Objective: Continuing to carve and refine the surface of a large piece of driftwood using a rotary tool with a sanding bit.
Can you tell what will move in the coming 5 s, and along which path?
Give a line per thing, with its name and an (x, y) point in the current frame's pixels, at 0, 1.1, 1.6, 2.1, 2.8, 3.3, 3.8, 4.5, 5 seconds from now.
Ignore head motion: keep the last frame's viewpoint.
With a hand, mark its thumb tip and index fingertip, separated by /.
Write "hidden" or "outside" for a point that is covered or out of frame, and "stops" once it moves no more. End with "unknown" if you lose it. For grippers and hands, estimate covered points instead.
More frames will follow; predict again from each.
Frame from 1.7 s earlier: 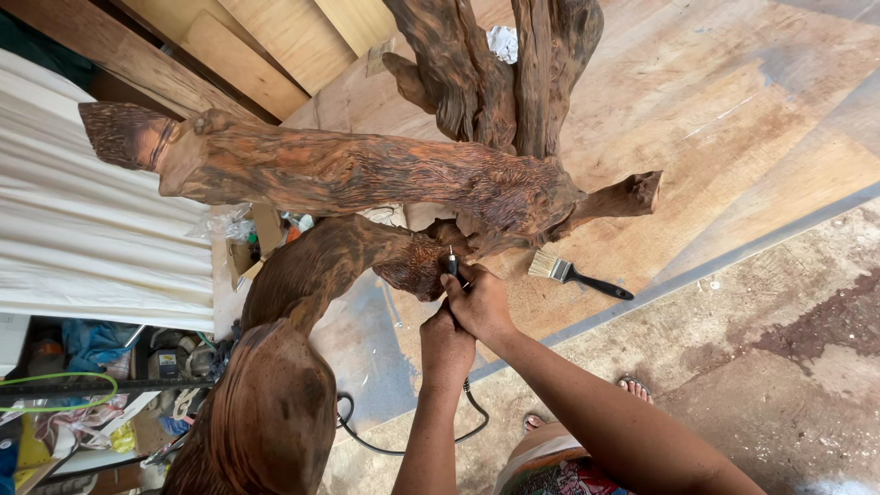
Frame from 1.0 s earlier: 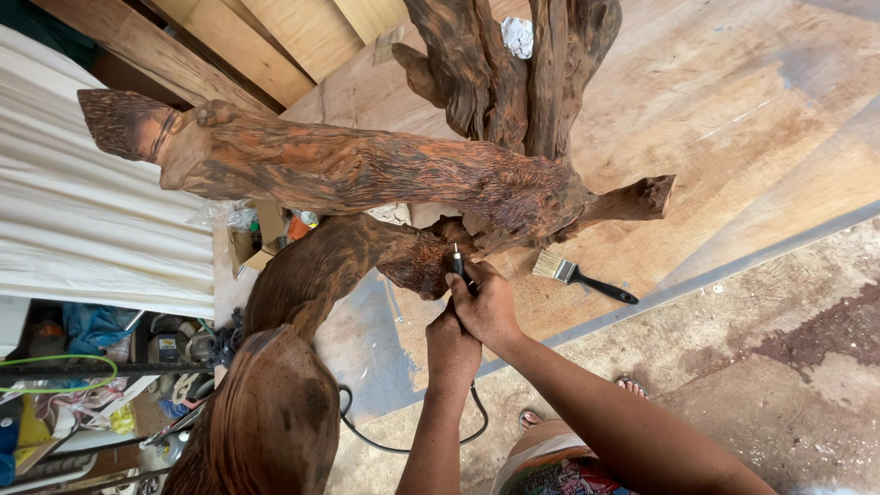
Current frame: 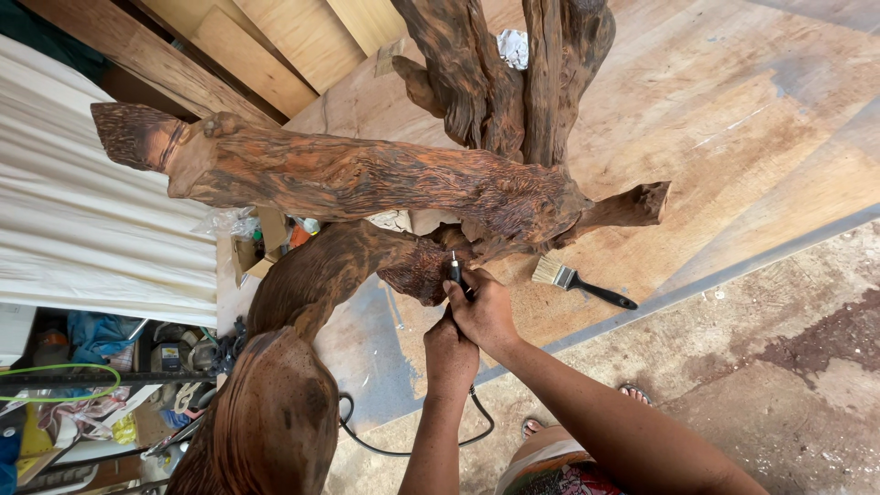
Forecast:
left hand: (464, 323)/(476, 321) (464, 325)/(474, 313) (444, 329)/(453, 310) (440, 326)/(448, 306) (437, 326)/(449, 307) (437, 323)/(448, 304) (437, 328)/(448, 310) (434, 327)/(449, 317) (429, 326)/(442, 303)

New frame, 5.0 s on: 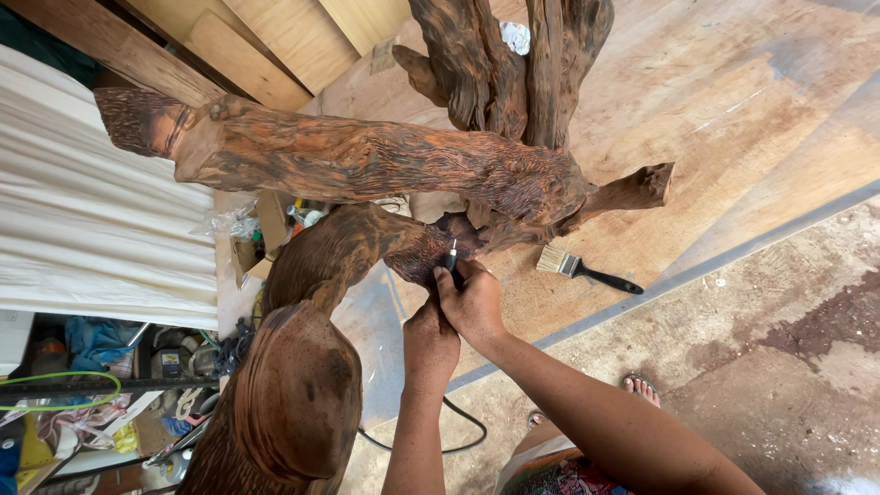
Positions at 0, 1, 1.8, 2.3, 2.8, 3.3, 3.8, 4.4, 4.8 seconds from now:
left hand: (438, 313)/(450, 291) (444, 314)/(454, 290) (439, 313)/(446, 285) (444, 318)/(449, 291) (444, 315)/(447, 289) (439, 319)/(449, 302) (439, 318)/(450, 304) (435, 317)/(447, 316) (435, 321)/(445, 318)
right hand: (444, 279)/(448, 284) (445, 280)/(451, 288) (446, 283)/(453, 292) (443, 282)/(459, 303) (441, 281)/(455, 302) (439, 281)/(457, 302) (442, 283)/(450, 301) stops

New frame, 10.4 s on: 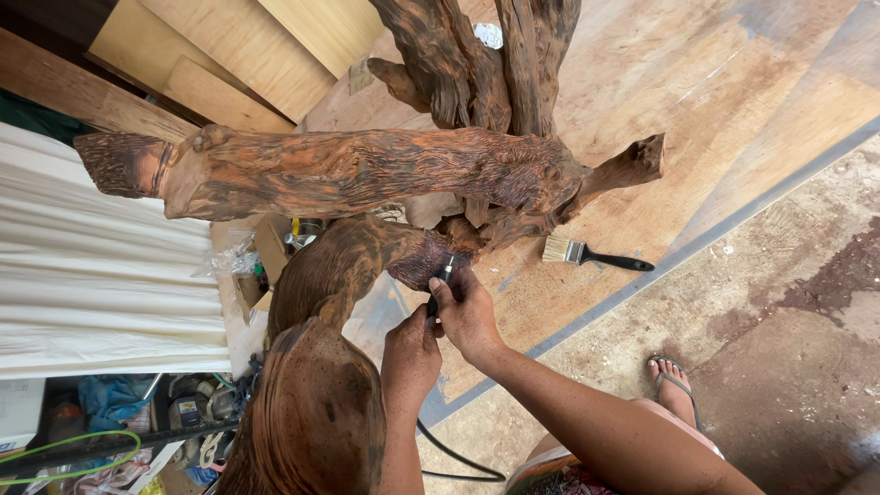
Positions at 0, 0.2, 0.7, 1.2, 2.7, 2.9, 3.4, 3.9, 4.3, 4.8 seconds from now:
left hand: (429, 331)/(439, 328) (427, 335)/(439, 328) (433, 340)/(441, 324) (426, 338)/(436, 329) (451, 329)/(461, 317) (453, 324)/(464, 313) (451, 323)/(461, 318) (452, 323)/(460, 306) (452, 322)/(461, 313) (450, 323)/(460, 321)
right hand: (436, 288)/(443, 295) (436, 286)/(446, 297) (443, 291)/(454, 302) (434, 289)/(449, 300) (452, 285)/(462, 294) stops

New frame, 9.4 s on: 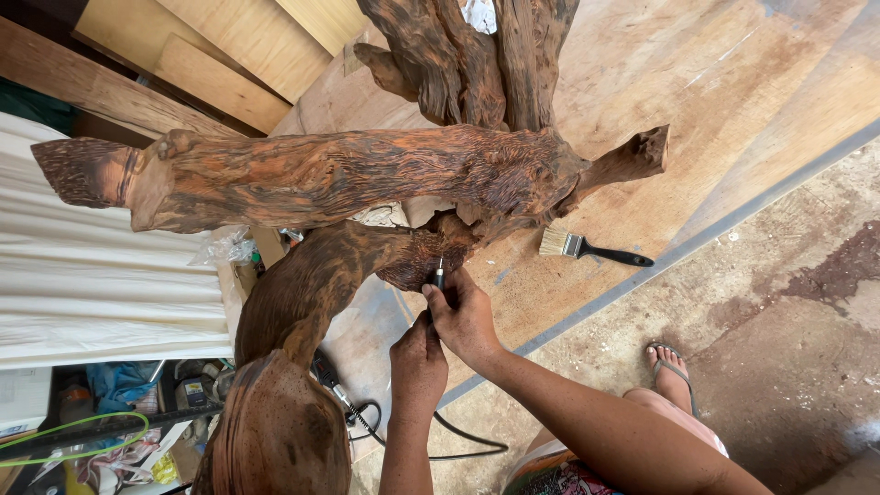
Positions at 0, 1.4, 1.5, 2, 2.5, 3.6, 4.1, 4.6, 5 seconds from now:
left hand: (431, 331)/(443, 326) (445, 331)/(457, 314) (449, 336)/(457, 318) (443, 333)/(454, 316) stops

